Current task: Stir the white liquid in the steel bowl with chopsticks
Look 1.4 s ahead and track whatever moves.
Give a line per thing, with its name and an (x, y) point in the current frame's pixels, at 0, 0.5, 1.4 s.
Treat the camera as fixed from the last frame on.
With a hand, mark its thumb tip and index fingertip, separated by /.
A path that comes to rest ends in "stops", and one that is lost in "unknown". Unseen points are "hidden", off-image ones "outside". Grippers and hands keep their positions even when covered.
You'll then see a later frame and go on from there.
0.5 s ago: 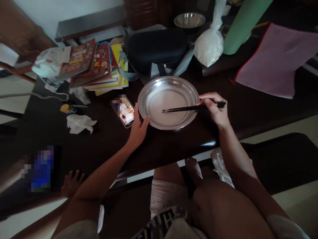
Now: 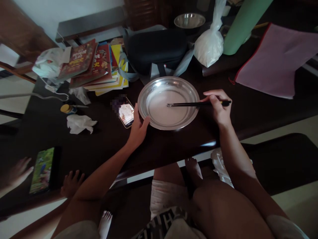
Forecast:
pair of black chopsticks: (199, 104) (193, 108) (196, 106)
left hand: (151, 117)/(139, 102) (150, 117)/(138, 102) (150, 118)/(146, 105)

